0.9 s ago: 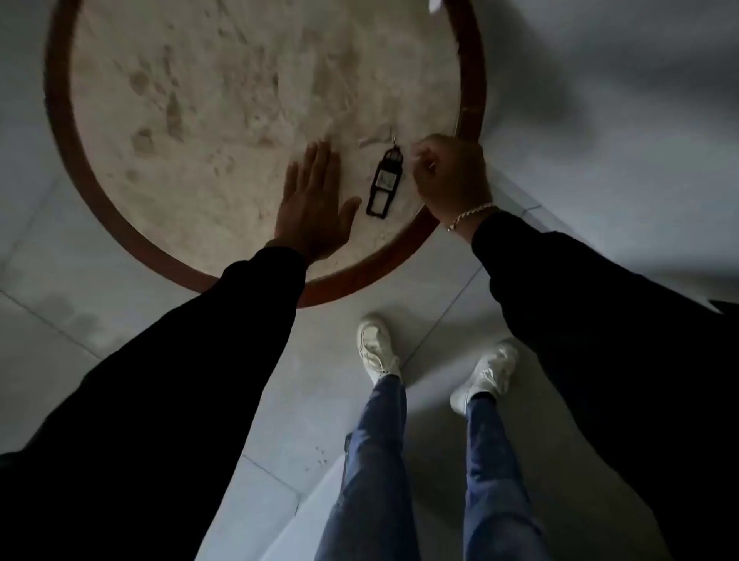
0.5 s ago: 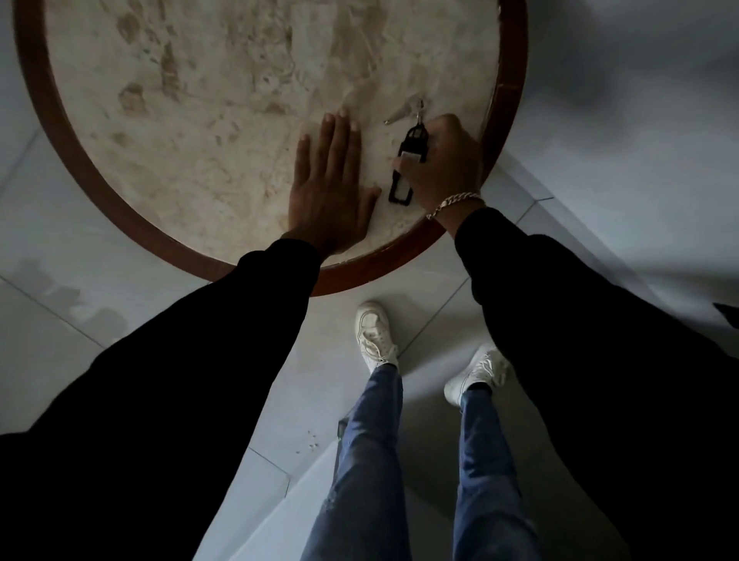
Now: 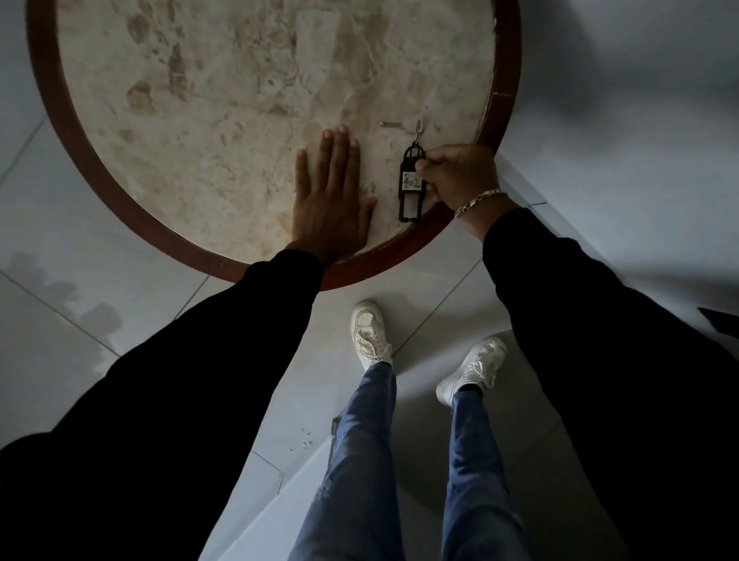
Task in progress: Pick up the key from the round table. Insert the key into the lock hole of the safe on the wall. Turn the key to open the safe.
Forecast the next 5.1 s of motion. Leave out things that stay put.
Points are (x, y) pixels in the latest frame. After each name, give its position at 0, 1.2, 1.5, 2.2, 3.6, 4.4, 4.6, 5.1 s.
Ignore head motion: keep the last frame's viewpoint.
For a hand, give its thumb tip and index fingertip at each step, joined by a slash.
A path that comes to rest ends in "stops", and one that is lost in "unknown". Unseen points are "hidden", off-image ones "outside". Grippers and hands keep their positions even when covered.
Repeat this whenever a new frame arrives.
silver key with black tag: (411, 180) outside hidden hidden hidden hidden hidden hidden
right hand: (417, 165)/(417, 163) outside unknown

